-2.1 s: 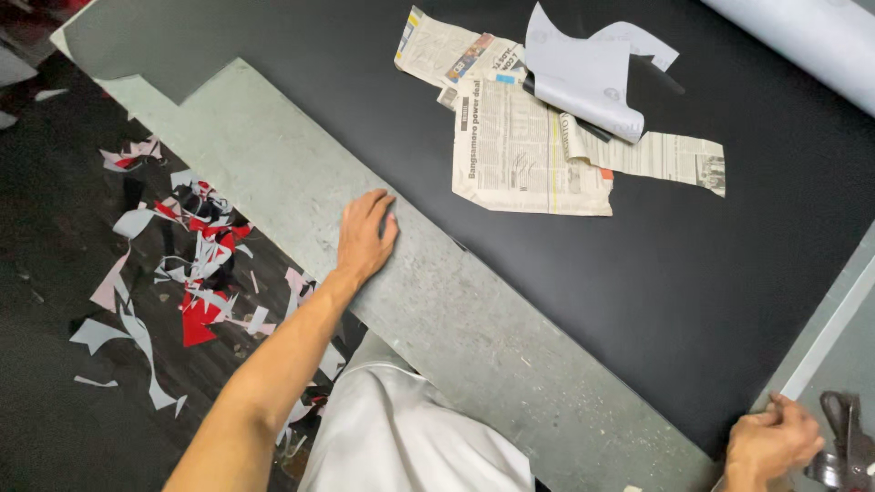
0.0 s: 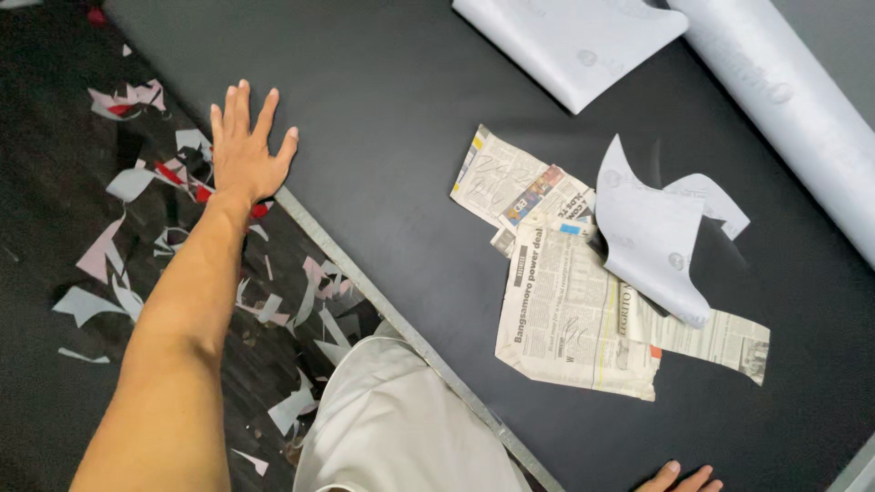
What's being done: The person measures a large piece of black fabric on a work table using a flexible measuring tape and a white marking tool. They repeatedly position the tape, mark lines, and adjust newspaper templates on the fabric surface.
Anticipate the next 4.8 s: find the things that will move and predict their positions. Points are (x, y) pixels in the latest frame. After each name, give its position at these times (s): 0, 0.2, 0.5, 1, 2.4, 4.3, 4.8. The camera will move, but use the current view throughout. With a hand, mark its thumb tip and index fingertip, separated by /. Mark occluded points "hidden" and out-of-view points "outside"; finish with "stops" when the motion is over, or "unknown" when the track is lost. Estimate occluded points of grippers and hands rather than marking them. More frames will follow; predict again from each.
large black fabric sheet: (465, 205) (469, 216) (544, 255) (585, 287) (420, 52) (489, 35) (480, 102)
white-backed fabric roll: (779, 102) (779, 102) hidden hidden outside outside outside
left hand: (295, 134)/(274, 89) (294, 135)/(272, 92) (303, 135)/(281, 96) (314, 168)/(279, 152) outside (142, 0)/outside (136, 5)/outside

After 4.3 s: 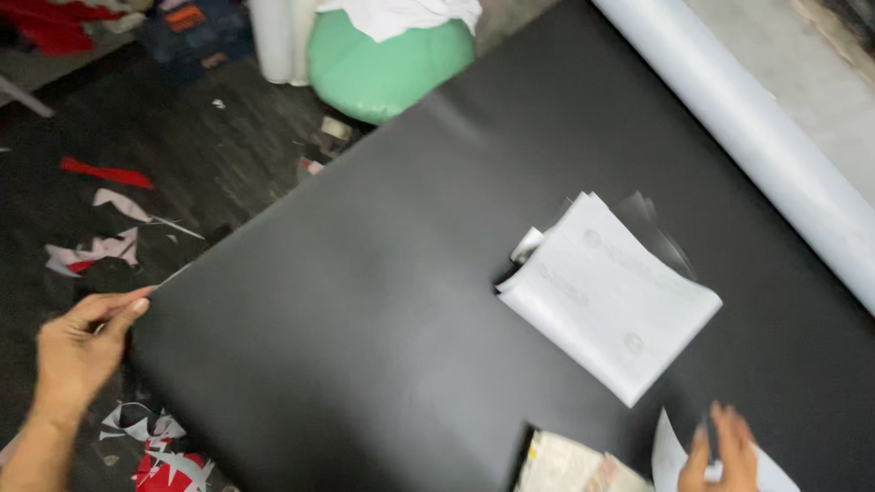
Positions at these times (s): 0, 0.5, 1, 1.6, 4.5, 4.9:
large black fabric sheet: (520, 301) (509, 357) (475, 410) (423, 361) (452, 243) (483, 202)
white-backed fabric roll: (752, 144) (752, 144) hidden hidden hidden (648, 0)
left hand: (143, 305)/(142, 294) (134, 303)/(140, 286) (135, 282)/(151, 264) (152, 290)/(172, 290) unknown
right hand: (695, 428)/(710, 409) outside outside (280, 465)/(337, 491) (264, 328)/(259, 368) (270, 331)/(271, 372)

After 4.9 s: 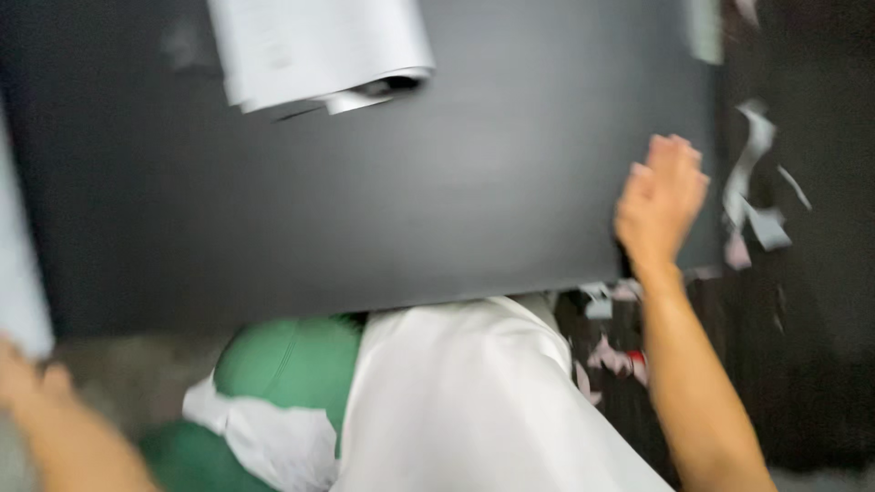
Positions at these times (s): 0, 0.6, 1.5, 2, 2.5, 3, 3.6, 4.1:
large black fabric sheet: (383, 164) (306, 174) (295, 164) (302, 110) (336, 115) stops
white-backed fabric roll: (14, 260) outside outside outside outside hidden hidden hidden
right hand: (638, 173)/(661, 140) (631, 176)/(656, 146) (630, 177)/(657, 147) (631, 176)/(656, 143) (644, 196)/(661, 159) (717, 226)/(708, 204) (820, 99)/(805, 83) outside

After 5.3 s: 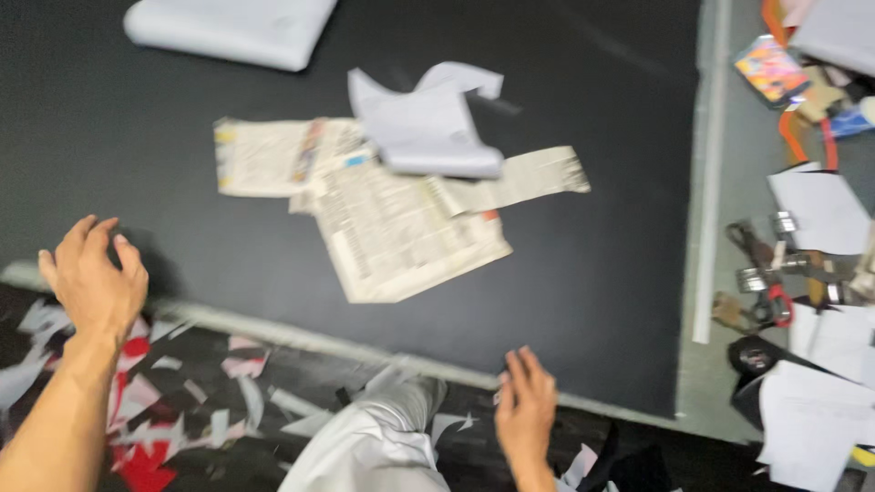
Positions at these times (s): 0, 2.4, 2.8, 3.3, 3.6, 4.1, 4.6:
long silver ruler: (715, 109) (715, 109) (715, 109) (715, 109) (715, 109) (715, 109) (704, 140)
left hand: (117, 243)/(114, 227) outside (672, 47)/(684, 23) (618, 318)/(629, 289) (613, 342)/(623, 310) (614, 357)/(621, 321) (612, 355)/(618, 319)
right hand: (506, 375)/(511, 353) outside (652, 145)/(659, 117) (653, 328)/(648, 296) (651, 364)/(648, 329) (673, 335)/(681, 302) (698, 314)/(720, 298)

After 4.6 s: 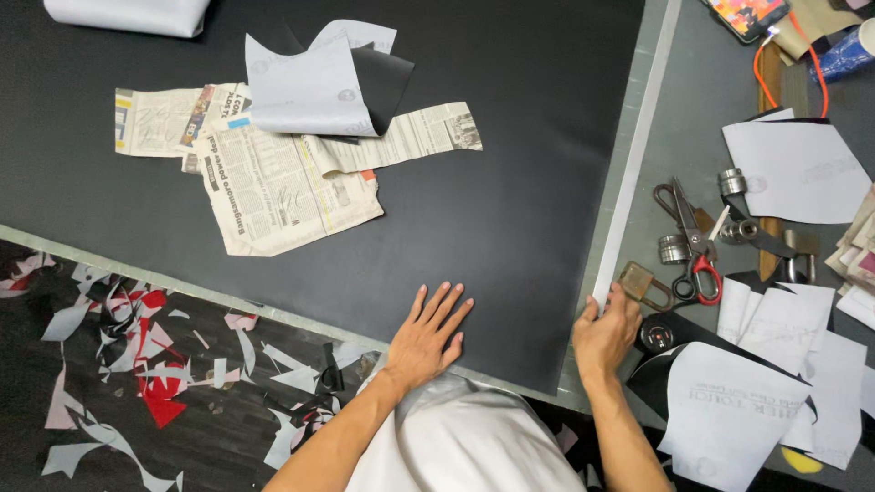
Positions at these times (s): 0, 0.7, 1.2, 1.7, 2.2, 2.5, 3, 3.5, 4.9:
long silver ruler: (648, 102) (651, 84) (575, 153) (306, 267) (305, 294) (314, 312) (304, 314) (293, 307) (318, 330)
newspaper templates: (280, 178) (253, 174) (259, 143) (274, 188) stops
white marking stick: (719, 223) (719, 223) (719, 223) (719, 223) (719, 223) (719, 223) (725, 217) hidden (576, 425)
left hand: (460, 335)/(469, 298) (330, 253)/(295, 207) (345, 173)/(327, 148) (205, 274)/(175, 259) (220, 273)/(160, 285) (202, 287)/(157, 289) (202, 291)/(161, 291) (189, 289)/(155, 293) (145, 274)/(144, 282)
right hand: (587, 299)/(614, 282) (577, 283)/(586, 285) (523, 394)/(540, 384) (505, 385)/(514, 362) (544, 390)/(542, 355) (563, 404)/(572, 373) (726, 235)/(737, 238) (713, 232)/(721, 227) (558, 411)/(565, 389)

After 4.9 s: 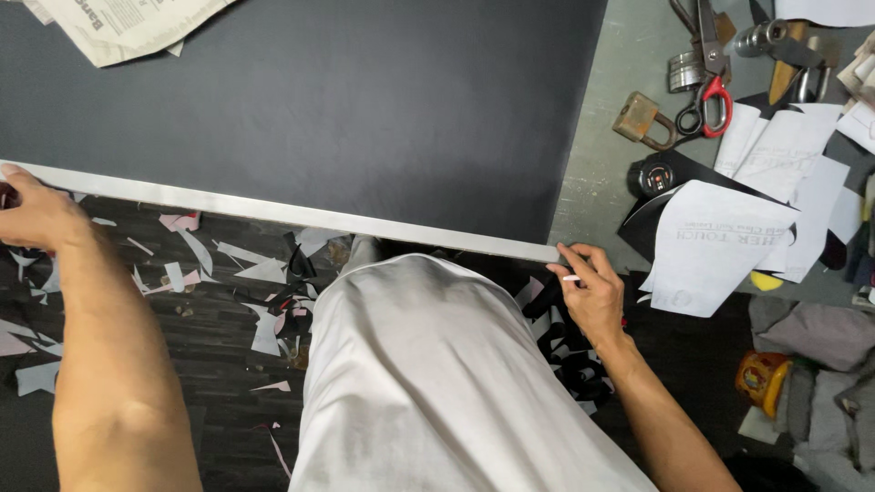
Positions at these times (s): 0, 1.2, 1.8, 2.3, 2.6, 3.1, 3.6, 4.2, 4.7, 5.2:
long silver ruler: (267, 212) (211, 201) (208, 201) (209, 199) (180, 200) (227, 207) (223, 206) (171, 195) (157, 193) (106, 188)
white marking stick: (570, 277) (567, 276) (568, 274) (570, 275) (564, 277) (563, 276) (563, 276) (563, 271) (268, 160) (49, 167)
left hand: (0, 163)/(7, 175) outside outside outside outside outside outside (106, 189)/outside (119, 192)/outside (107, 190)/outside
right hand: (550, 266)/(559, 244) (554, 266)/(557, 252) (552, 263)/(558, 251) (552, 264)/(557, 250) (550, 265)/(554, 247) (548, 265)/(553, 247) (548, 262)/(553, 245) (549, 269)/(555, 246) (310, 174)/(278, 153) (85, 167)/(63, 159)

